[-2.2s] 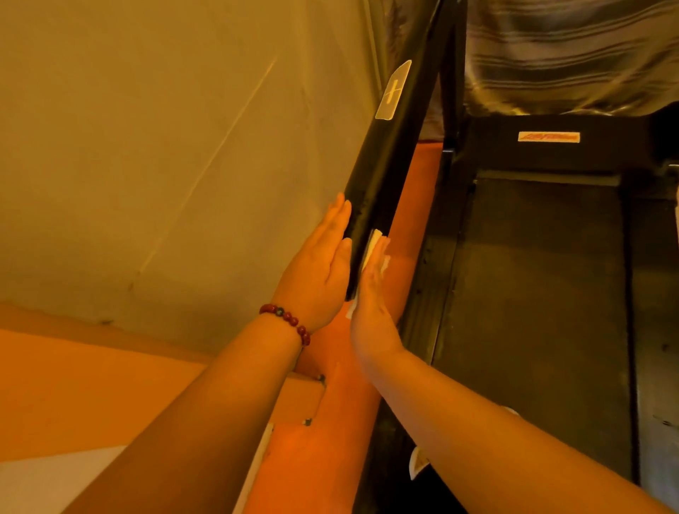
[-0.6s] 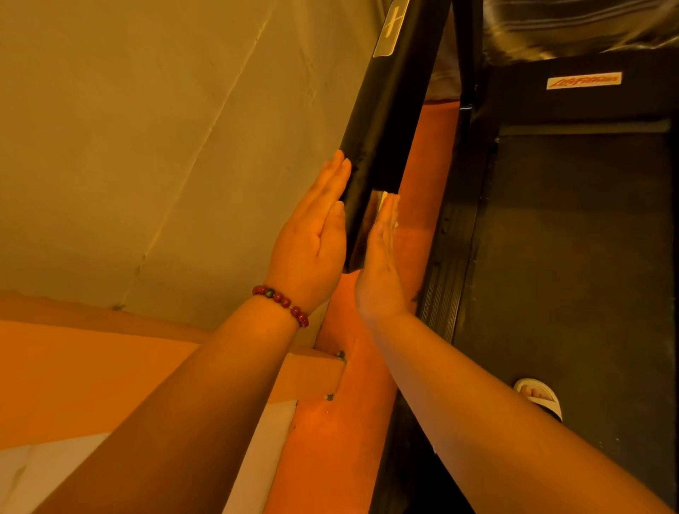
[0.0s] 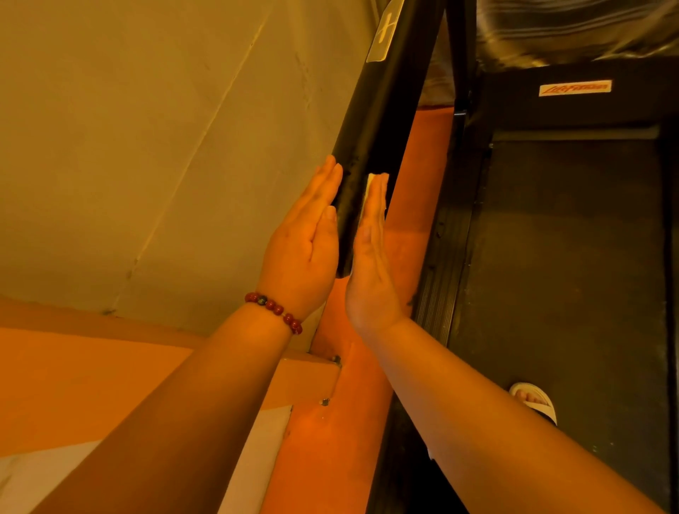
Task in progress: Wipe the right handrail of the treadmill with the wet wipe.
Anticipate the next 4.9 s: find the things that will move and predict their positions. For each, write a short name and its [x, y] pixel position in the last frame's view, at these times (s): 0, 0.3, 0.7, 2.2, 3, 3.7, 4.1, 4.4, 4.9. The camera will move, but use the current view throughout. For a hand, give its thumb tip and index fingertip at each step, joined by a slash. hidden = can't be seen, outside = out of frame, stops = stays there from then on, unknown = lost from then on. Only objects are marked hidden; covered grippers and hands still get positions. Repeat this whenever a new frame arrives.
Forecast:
white wet wipe: [369, 189] [371, 181] [368, 185] [388, 181] [388, 167] [391, 152] [393, 130] [386, 109] [395, 108]
left hand: [327, 204]/[332, 164] [326, 203]/[331, 165] [325, 203]/[330, 165] [347, 174]/[349, 134] [345, 175]/[347, 136] [348, 172]/[350, 137] [364, 138]/[359, 110] [359, 138]/[356, 110] [358, 137]/[357, 105]
right hand: [361, 222]/[374, 187] [359, 208]/[375, 178] [354, 216]/[369, 185] [378, 193]/[395, 172] [381, 182]/[396, 161] [385, 168]/[398, 143] [389, 144]/[400, 123] [383, 127]/[392, 103] [396, 120]/[400, 100]

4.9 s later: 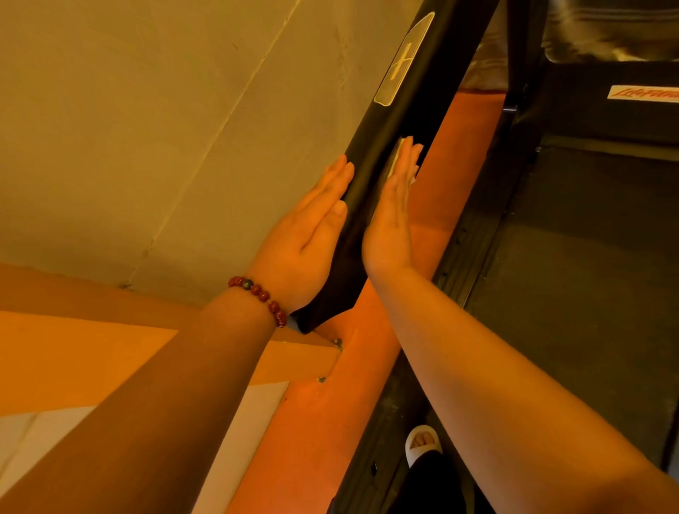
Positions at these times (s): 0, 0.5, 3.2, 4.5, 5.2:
white wet wipe: [397, 157] [412, 162] hidden [430, 126] [432, 80]
left hand: [339, 203]/[348, 162] [341, 204]/[348, 161] [384, 143]/[388, 88] [389, 140]/[391, 90] [402, 96]/[403, 55]
right hand: [393, 173]/[406, 145] [407, 177]/[423, 158] unknown

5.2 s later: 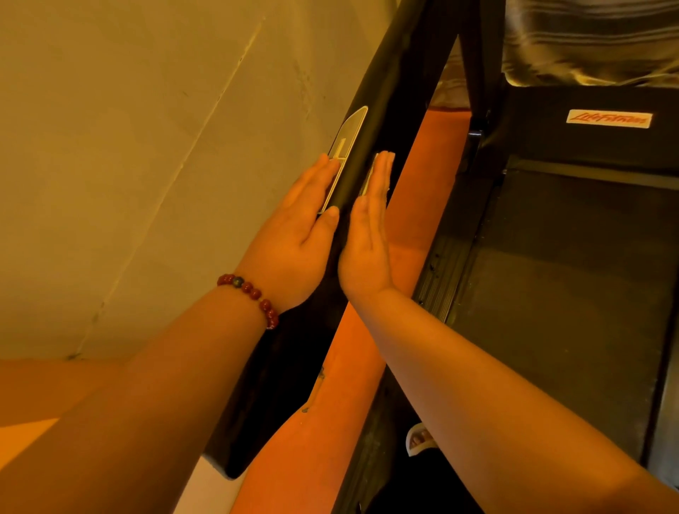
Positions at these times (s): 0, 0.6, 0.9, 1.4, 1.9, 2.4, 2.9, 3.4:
white wet wipe: [371, 174] [379, 155] [387, 125] [392, 133] [394, 165] [396, 170] [394, 164] [387, 138]
left hand: [336, 204]/[336, 154] [334, 206]/[336, 155] [333, 205]/[336, 153] [334, 206]/[337, 152] [334, 205]/[336, 150] [337, 203]/[337, 147] [343, 187]/[341, 144] [358, 155]/[358, 101]
right hand: [363, 194]/[384, 160] [371, 174]/[392, 143] [377, 146]/[395, 116] [385, 147]/[402, 121] [388, 173]/[407, 155] [391, 176]/[409, 164] [382, 176]/[404, 157] [376, 156]/[397, 127]

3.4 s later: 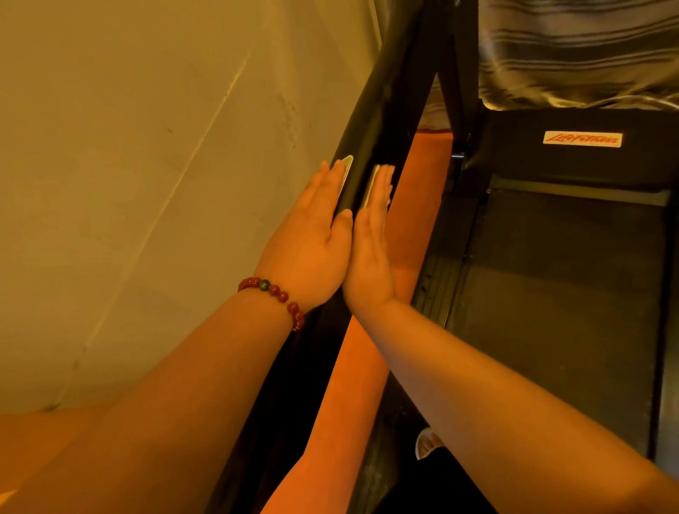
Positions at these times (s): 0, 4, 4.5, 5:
white wet wipe: [372, 184] hidden hidden [408, 104]
left hand: [345, 204]/[342, 152] [361, 149]/[346, 115] [376, 133]/[363, 90] [381, 121]/[365, 76]

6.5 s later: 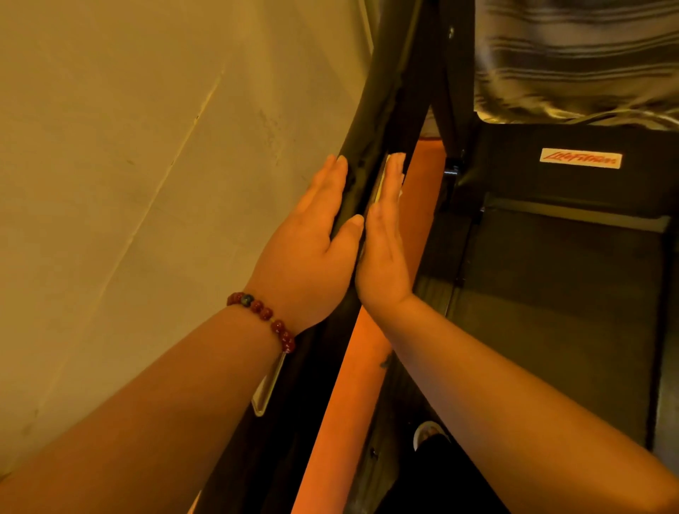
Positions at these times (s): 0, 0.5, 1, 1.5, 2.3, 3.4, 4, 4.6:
white wet wipe: [382, 178] [391, 150] [401, 143] [402, 114] [408, 102] [418, 76] [423, 63] [415, 61]
left hand: [355, 212]/[340, 150] [359, 211]/[345, 146] [378, 149]/[356, 101] [374, 144]/[357, 101] [382, 145]/[364, 104] [383, 109]/[357, 81] [392, 104]/[390, 94] [390, 88]/[365, 60]
right hand: [372, 203]/[391, 165] [381, 174]/[402, 134] [394, 158]/[410, 129] [397, 134]/[410, 106] [402, 120]/[417, 93] [418, 89]/[422, 71] [407, 85]/[415, 72] [412, 78]/[414, 55]

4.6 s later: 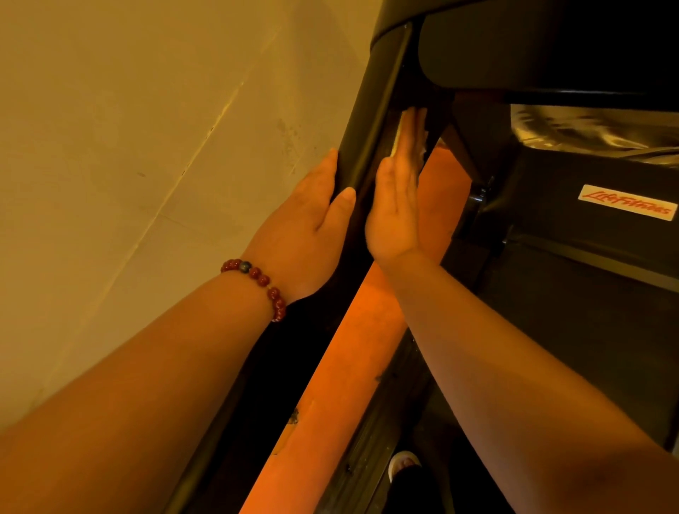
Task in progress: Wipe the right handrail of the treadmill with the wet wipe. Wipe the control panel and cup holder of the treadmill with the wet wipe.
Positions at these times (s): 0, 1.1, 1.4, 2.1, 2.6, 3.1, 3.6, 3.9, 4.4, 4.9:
white wet wipe: [398, 136] [397, 139] [413, 147] [405, 137] [404, 160] [406, 168] [393, 162] [392, 67] [422, 19] [429, 25]
left hand: [347, 185]/[332, 142] [360, 178]/[349, 115] [364, 172]/[349, 109] [363, 173]/[350, 108] [363, 171]/[350, 108] [365, 170]/[353, 107] [347, 189]/[337, 133] [337, 148]/[326, 85] [367, 86]/[353, 23] [389, 51]/outside
right hand: [388, 158]/[402, 125] [386, 159]/[407, 127] [397, 154]/[415, 135] [388, 149]/[399, 134] [392, 179]/[417, 137] [416, 198]/[410, 164] [434, 207]/[406, 143] [445, 140]/[403, 40] [479, 41]/outside [486, 26]/outside

